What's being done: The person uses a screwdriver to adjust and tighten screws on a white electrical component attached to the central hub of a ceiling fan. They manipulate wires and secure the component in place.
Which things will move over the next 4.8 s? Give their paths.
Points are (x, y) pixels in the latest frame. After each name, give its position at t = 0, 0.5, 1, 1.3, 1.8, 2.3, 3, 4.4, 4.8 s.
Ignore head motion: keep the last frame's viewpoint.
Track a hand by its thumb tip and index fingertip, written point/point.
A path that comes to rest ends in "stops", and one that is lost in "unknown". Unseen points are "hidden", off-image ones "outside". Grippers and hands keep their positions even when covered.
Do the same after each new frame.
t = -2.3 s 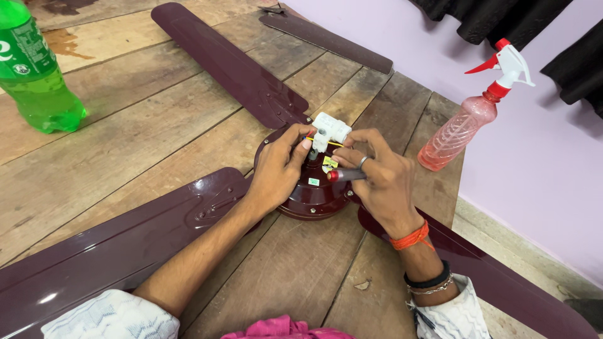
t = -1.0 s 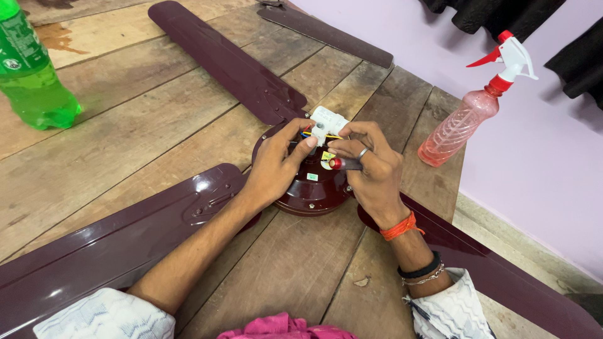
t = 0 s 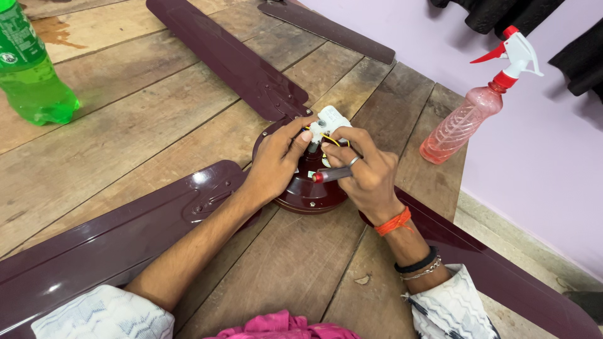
tester screwdriver with red cap: (343, 172) (338, 171) (350, 172) (352, 168) (350, 163) (347, 163) (412, 186) (351, 163) (349, 167)
left hand: (309, 132)/(315, 119) (311, 134)/(318, 120) (314, 135)/(316, 121) (316, 136)/(316, 123) (319, 143)/(316, 129) (320, 144)/(315, 132) (316, 143)/(313, 126) (319, 138)/(316, 134) (319, 133)/(318, 126)
right hand: (327, 151)/(328, 145) (326, 151)/(326, 143) (342, 148)/(341, 142) (347, 145)/(343, 138) (346, 145)/(344, 137) (345, 143)/(342, 137) (403, 161)/(379, 127) (329, 138)/(334, 130) (329, 140)/(332, 131)

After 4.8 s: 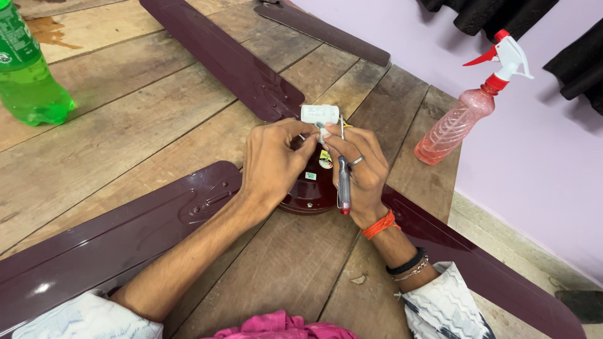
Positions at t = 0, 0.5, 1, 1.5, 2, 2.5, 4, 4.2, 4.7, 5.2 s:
tester screwdriver with red cap: (344, 169) (345, 167) (348, 165) (348, 165) (380, 172) (370, 177) (374, 168) (373, 168) (365, 172) (364, 170)
left hand: (314, 135)/(314, 129) (316, 135)/(315, 129) (319, 135)/(322, 115) (307, 133)/(335, 114) (312, 127)/(331, 112) (318, 136)/(326, 114) (324, 133)/(335, 116) (322, 133)/(336, 119) (321, 130)/(330, 116) (320, 137)/(327, 117)
right hand: (324, 143)/(327, 134) (325, 141)/(330, 133) (328, 142)/(335, 134) (329, 141)/(334, 134) (374, 155)/(348, 129) (354, 152)/(348, 149) (351, 147)/(354, 145) (353, 147)/(356, 146) (345, 151)/(348, 148) (343, 146)/(347, 147)

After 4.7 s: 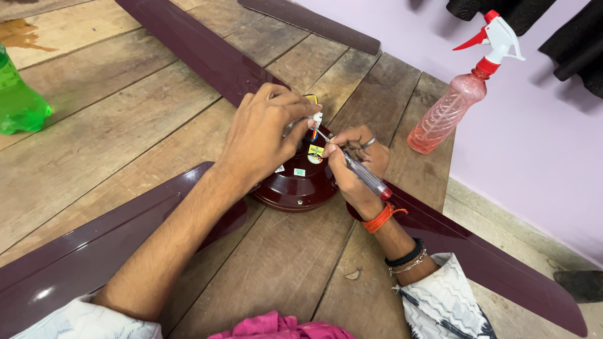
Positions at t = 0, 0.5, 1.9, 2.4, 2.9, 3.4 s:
tester screwdriver with red cap: (354, 165) (353, 164) (348, 162) (342, 168) (342, 167) (335, 167)
right hand: (333, 144)/(336, 141) (331, 139)/(335, 140) (328, 138)/(332, 139) (324, 144)/(332, 141) (326, 143)/(333, 140) (320, 143)/(327, 140)

